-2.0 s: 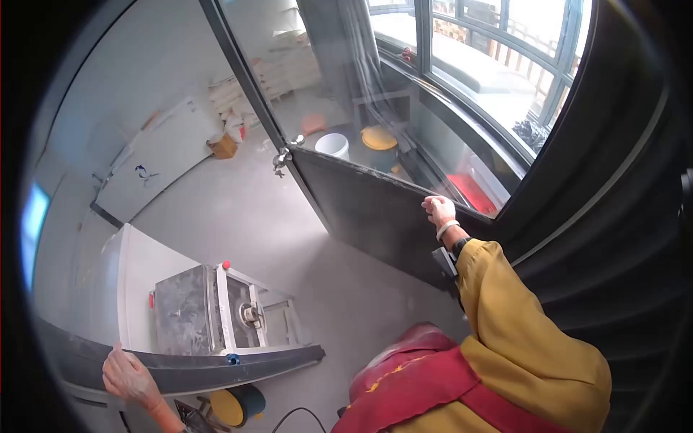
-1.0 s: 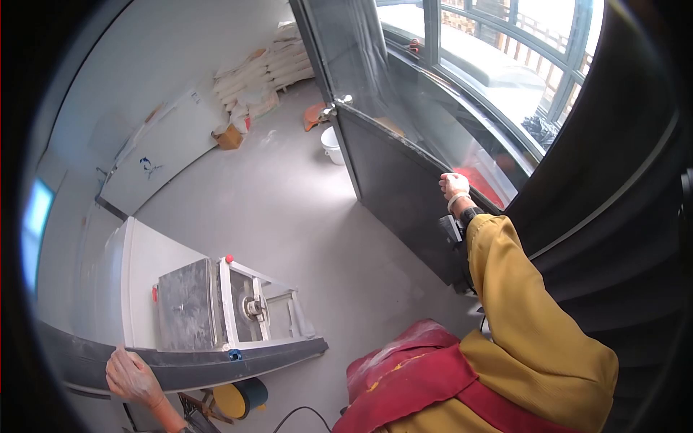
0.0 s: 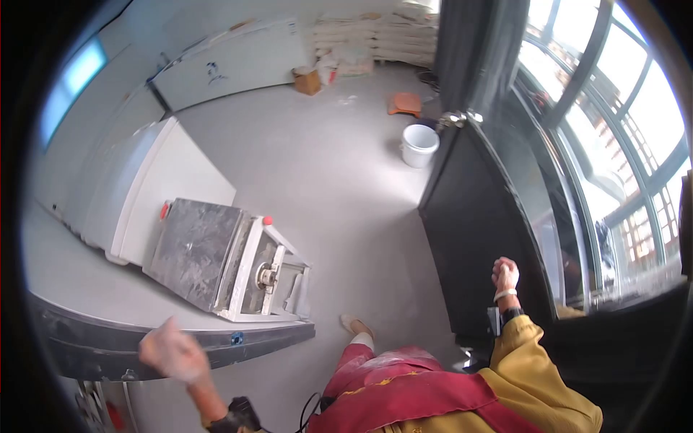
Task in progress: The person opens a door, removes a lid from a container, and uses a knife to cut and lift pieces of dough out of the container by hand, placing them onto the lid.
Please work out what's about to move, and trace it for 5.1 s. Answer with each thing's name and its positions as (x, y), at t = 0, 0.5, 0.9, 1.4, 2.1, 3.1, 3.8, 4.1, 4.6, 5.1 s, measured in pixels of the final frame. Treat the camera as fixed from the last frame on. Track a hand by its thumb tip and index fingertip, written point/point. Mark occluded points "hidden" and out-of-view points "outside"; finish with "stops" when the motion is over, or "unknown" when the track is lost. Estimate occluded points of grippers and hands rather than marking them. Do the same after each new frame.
square metal lid: (197, 252) (197, 252) (197, 252) (197, 252) (197, 252) (128, 180) (131, 175) stops
broad knife with black handle: hidden hidden hidden (154, 233) (154, 233) (154, 233) (154, 233) (154, 231) (169, 246) (212, 248)
left hand: (171, 330)/(171, 318) (249, 268)/(249, 261) (216, 244)/(212, 245) (220, 242)/(213, 247) (191, 248)/(189, 254) (120, 194)/(120, 197) (168, 207)/(165, 216) (164, 213)/(163, 221) (185, 232)/(185, 242) (228, 229)/(234, 236)
right hand: (502, 265)/(501, 258) (415, 247)/(410, 245) (408, 205)/(404, 205) (352, 153)/(351, 154) (248, 156)/(249, 160) (143, 143)/(139, 147) (145, 139)/(149, 141) (171, 144)/(174, 144) (183, 178)/(186, 181) (174, 234)/(170, 251)

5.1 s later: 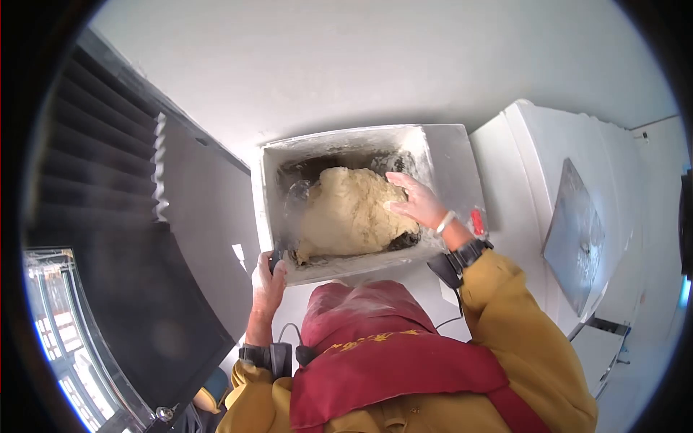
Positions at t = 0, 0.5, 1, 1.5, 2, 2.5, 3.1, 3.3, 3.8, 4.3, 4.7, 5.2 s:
broad knife with black handle: (288, 225) (263, 255) (280, 275) (277, 252) (266, 254) (269, 282) (267, 257) (266, 248) (256, 254) (259, 249) (265, 246) (258, 248)
pale dough mass: (352, 212) (340, 221) (345, 225) (343, 218) (343, 219) (345, 227) (340, 212) (343, 217) (354, 221) (353, 215) (349, 217) (368, 220)
left hand: (281, 263)/(277, 256) (279, 311)/(271, 306) (311, 320)/(302, 317) (306, 306)/(296, 303) (300, 305)/(290, 302) (309, 327)/(299, 324) (296, 304)/(284, 298) (296, 295)/(286, 290) (292, 301)/(283, 297) (294, 293)/(285, 289) stops
right hand: (387, 206)/(388, 176) (328, 190)/(312, 171) (327, 192)/(316, 180) (357, 194)/(349, 191) (321, 196)/(310, 176) (333, 219)/(319, 206) (373, 229)/(349, 226) (349, 193)/(337, 193) (330, 174)/(326, 176) (344, 172)/(342, 170) (356, 180)/(353, 180) (324, 179)/(323, 180)

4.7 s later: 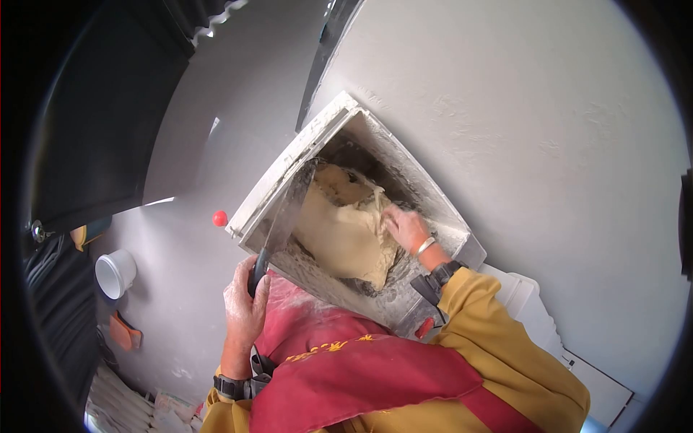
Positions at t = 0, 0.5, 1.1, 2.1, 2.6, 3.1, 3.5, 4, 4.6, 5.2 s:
broad knife with black handle: (283, 222) (281, 222) (274, 226) (357, 215) (386, 199) (368, 181) (347, 185) (340, 194) (334, 183) (346, 192)
pale dough mass: (344, 227) (341, 231) (343, 231) (355, 232) (368, 214) (376, 221) (365, 223) stops
left hand: (267, 278)/(259, 261) (264, 277)/(255, 259) (261, 276)/(254, 256) (335, 247)/(334, 225) (382, 228)/(376, 218) (365, 208)/(361, 199) (337, 209)/(340, 195) (332, 223)/(326, 226) (325, 214)/(323, 204) (333, 231)/(329, 215)
right hand: (391, 220)/(387, 216) (356, 175)/(354, 174) (369, 187)/(367, 184) (371, 240)/(369, 233) (369, 239)/(365, 233) (370, 240)/(367, 233) (370, 239)/(367, 231) stops

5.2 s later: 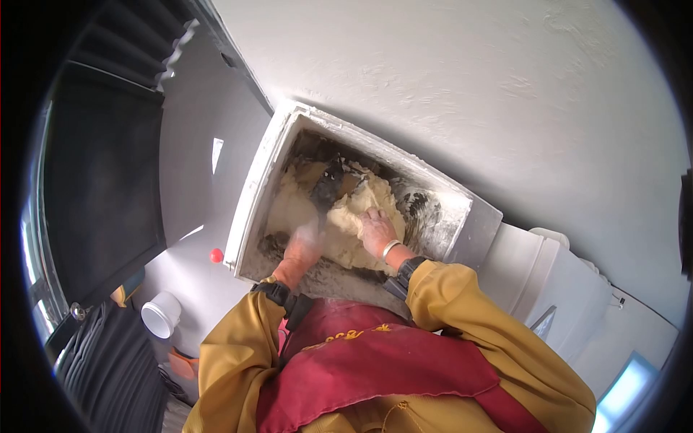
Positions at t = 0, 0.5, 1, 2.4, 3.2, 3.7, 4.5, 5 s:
broad knife with black handle: (326, 193) (326, 198) (304, 217) (332, 224) (333, 215) (335, 198) (337, 191) (347, 196)
left hand: (323, 236)/(316, 220) (324, 239)/(319, 225) (291, 268)/(281, 245) (300, 274)/(304, 244) (313, 245)/(312, 229) (320, 214)/(316, 202) (324, 205)/(320, 201) (332, 213)/(327, 208)
right hand: (368, 230)/(361, 218) (368, 230)/(361, 217) (370, 231)/(362, 217) (379, 200)/(383, 195) (379, 206)/(379, 205) (377, 212)/(378, 210) stops

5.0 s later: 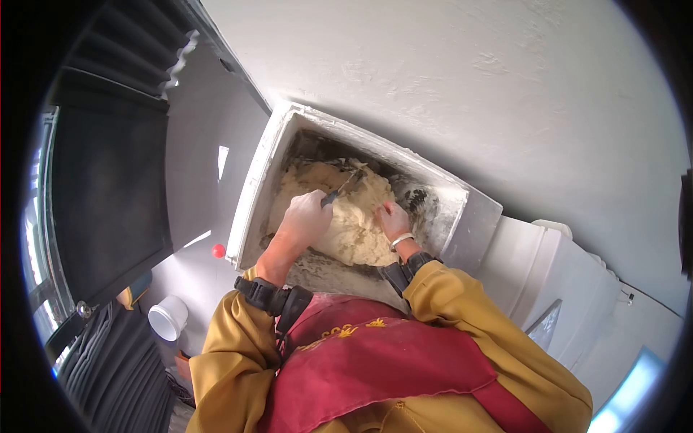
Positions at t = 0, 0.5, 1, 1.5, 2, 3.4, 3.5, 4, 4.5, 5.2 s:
broad knife with black handle: (341, 188) (334, 190) (347, 179) (334, 167) (327, 169) (329, 175) (331, 182) (326, 230) (302, 253) (312, 263)
pale dough mass: (350, 221) (350, 221) (350, 221) (350, 221) (350, 221) (350, 221) (350, 221) (345, 222) (331, 227) (353, 236)
left hand: (327, 205)/(323, 202) (318, 211)/(316, 200) (330, 187)/(331, 179) (318, 171)/(320, 163) (303, 184)/(304, 170) (323, 198)/(320, 182) (316, 204)/(314, 186) (304, 257)/(301, 244) (281, 304)/(275, 286) (284, 295)/(288, 277)
right hand: (377, 207)/(381, 208) (377, 207)/(381, 210) (359, 191)/(364, 183) (334, 180)/(346, 161) (347, 174)/(348, 167) (392, 212)/(393, 207) (394, 211)/(394, 206) (367, 186)/(368, 177) (362, 178)/(366, 178) (357, 241)/(357, 233)

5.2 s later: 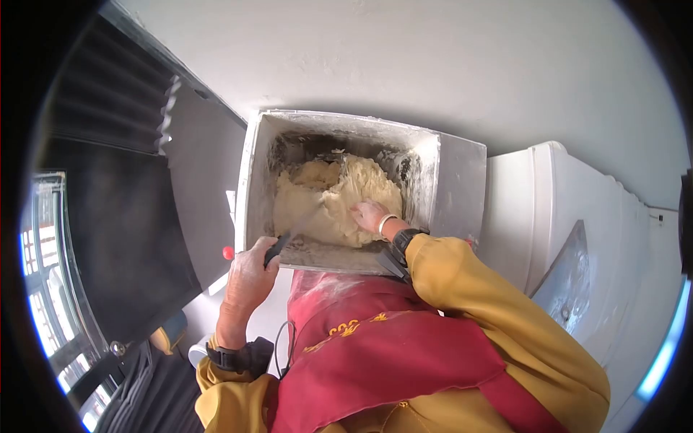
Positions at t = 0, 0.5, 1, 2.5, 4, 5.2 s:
broad knife with black handle: (298, 225) (296, 236) (300, 226) (285, 206) (266, 199) (288, 182)
pale dough mass: (340, 205) (311, 200) (328, 195) (314, 177) (323, 187) (347, 198)
left hand: (278, 260)/(279, 243) (266, 247)/(272, 231) (281, 235)/(283, 223) (253, 215)/(264, 199) (227, 211)/(239, 194) (239, 187)/(252, 171)
right hand: (353, 216)/(352, 211) (358, 230)/(349, 216) (383, 222)/(394, 194) (350, 234)/(363, 220) (380, 238)/(385, 237) (382, 230)/(396, 234)

